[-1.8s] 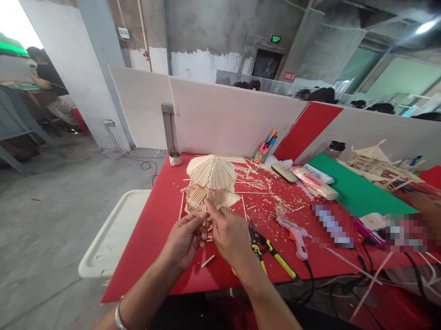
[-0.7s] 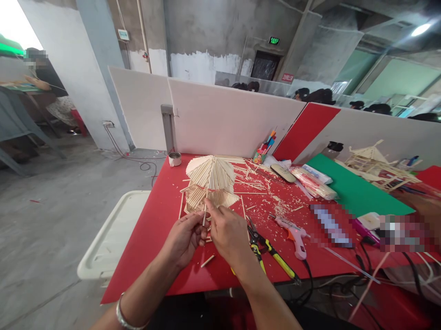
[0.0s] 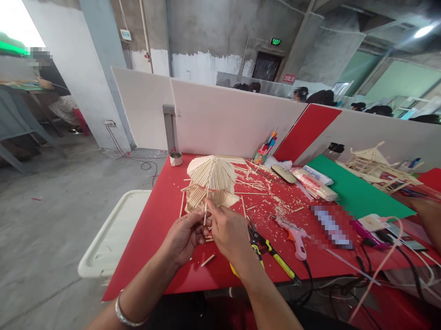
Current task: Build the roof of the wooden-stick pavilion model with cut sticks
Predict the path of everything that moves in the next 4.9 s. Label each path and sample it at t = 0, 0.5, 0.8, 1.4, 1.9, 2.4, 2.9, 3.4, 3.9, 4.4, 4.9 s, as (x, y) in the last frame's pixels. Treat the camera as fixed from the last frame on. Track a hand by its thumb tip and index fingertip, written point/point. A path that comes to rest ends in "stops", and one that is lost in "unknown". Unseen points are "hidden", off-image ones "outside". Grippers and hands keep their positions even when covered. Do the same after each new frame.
yellow and black cutting pliers: (264, 247) (264, 247) (264, 247) (258, 245) (286, 250) (256, 263) (255, 261) (254, 266) (260, 271) (276, 260) (287, 267)
thin wooden stick: (205, 214) (205, 214) (204, 214) (230, 229) (238, 225) (239, 234) (239, 237) (245, 240) (243, 241) hidden hidden
left hand: (204, 213)/(208, 215) (205, 213)/(207, 216) (206, 213)/(206, 215) (234, 236)/(232, 240) (242, 234)/(237, 235) (243, 239)/(248, 243) (241, 242)/(246, 250) (240, 247)/(238, 262) (247, 246)/(242, 255) (250, 220)/(245, 205) (254, 232)/(250, 230)
right hand: (215, 215)/(206, 197) (214, 216)/(205, 198) (214, 215)/(204, 197) (262, 280)/(274, 247) (290, 291)/(268, 265) (276, 312)/(263, 255) (270, 305)/(257, 255) (271, 309)/(256, 259) (278, 321)/(254, 269) outside/(272, 288) (300, 318)/(275, 293)

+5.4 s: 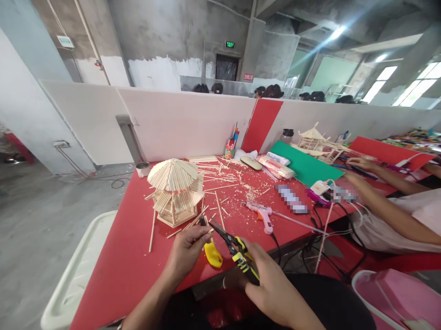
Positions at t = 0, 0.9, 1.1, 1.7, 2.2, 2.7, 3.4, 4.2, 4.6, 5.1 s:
yellow and black cutting pliers: (248, 246) (242, 243) (237, 229) (224, 234) stops
thin wooden stick: hidden hidden hidden hidden (184, 240) (176, 232) (175, 215) (178, 213) (179, 223) hidden
short wooden stick piece: (209, 232) (215, 232) (213, 232) (205, 231) (202, 229) (181, 234) (172, 210) (173, 210) (183, 218) (194, 235)
left hand: (211, 233)/(214, 239) (217, 235)/(219, 238) (214, 234)/(216, 233) (202, 234)/(205, 233) (194, 237)/(193, 238) (176, 226)/(181, 231) (175, 211)/(172, 224) (180, 215)/(175, 227) (176, 224)/(184, 226) (194, 235)/(199, 240)

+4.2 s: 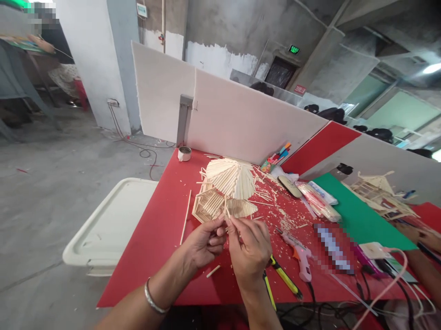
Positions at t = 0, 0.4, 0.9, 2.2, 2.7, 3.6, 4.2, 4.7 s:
yellow utility knife: (239, 262) (239, 262) (239, 262) (258, 276) (341, 261) (234, 242) stops
thin wooden stick: (225, 214) (231, 229) hidden hidden hidden hidden hidden hidden
short wooden stick piece: (228, 213) (237, 226) (246, 250) (244, 258) (232, 278) (228, 235) (228, 213) (228, 214)
left hand: (225, 217)/(219, 228) (231, 231)/(233, 234) (252, 254)/(246, 257) (250, 261)/(248, 263) (239, 270)/(230, 283) (228, 229)/(223, 236) (225, 214)/(220, 226) (226, 213)/(220, 228)
right hand: (231, 221)/(227, 219) (242, 238)/(240, 235) (263, 267)/(268, 250) (269, 295)/(263, 265) (259, 280)/(259, 255) (232, 242)/(227, 236) (234, 226)/(229, 219) (234, 223)/(228, 218)

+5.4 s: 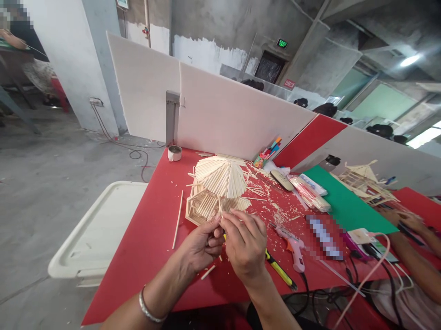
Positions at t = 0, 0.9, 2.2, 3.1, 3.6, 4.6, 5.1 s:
yellow and black cutting pliers: (274, 264) (274, 264) (274, 264) (274, 264) (261, 251) (266, 251) (284, 262)
short wooden stick piece: (221, 213) (221, 213) (220, 214) (233, 251) (251, 250) hidden hidden
left hand: (220, 214)/(217, 230) (221, 216)/(216, 228) (222, 217)/(217, 230) (232, 246)/(228, 251) (260, 258)/(248, 249) unknown
right hand: (228, 223)/(220, 221) (225, 222)/(220, 222) (226, 223)/(220, 223) (240, 264)/(234, 260) (261, 285)/(272, 251) (265, 270)/(270, 244) unknown

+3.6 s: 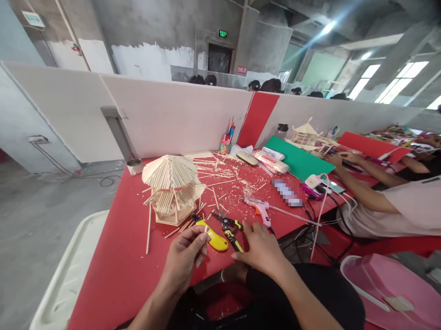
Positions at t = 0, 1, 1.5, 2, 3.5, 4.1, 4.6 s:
yellow and black cutting pliers: (231, 228) (232, 225) (245, 228) (261, 232) (231, 224) stops
right hand: (236, 256)/(243, 224) (235, 242)/(239, 220) unknown

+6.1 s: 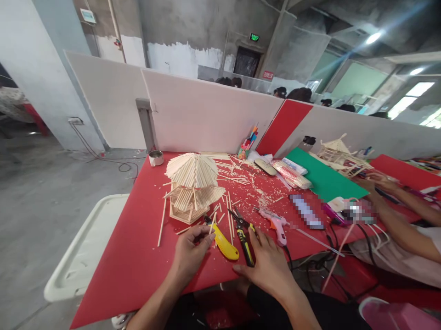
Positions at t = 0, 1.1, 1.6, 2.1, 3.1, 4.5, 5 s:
yellow and black cutting pliers: (243, 232) hidden hidden (239, 261) hidden (248, 243) (248, 243)
thin wooden stick: (212, 223) (218, 225) (222, 229) (224, 237) (195, 208) stops
left hand: (216, 235)/(215, 233) (217, 235)/(221, 227) (222, 239)/(228, 247) (228, 250)/(225, 259) (201, 216)/(199, 219) (201, 215)/(200, 215) (201, 216)/(201, 215)

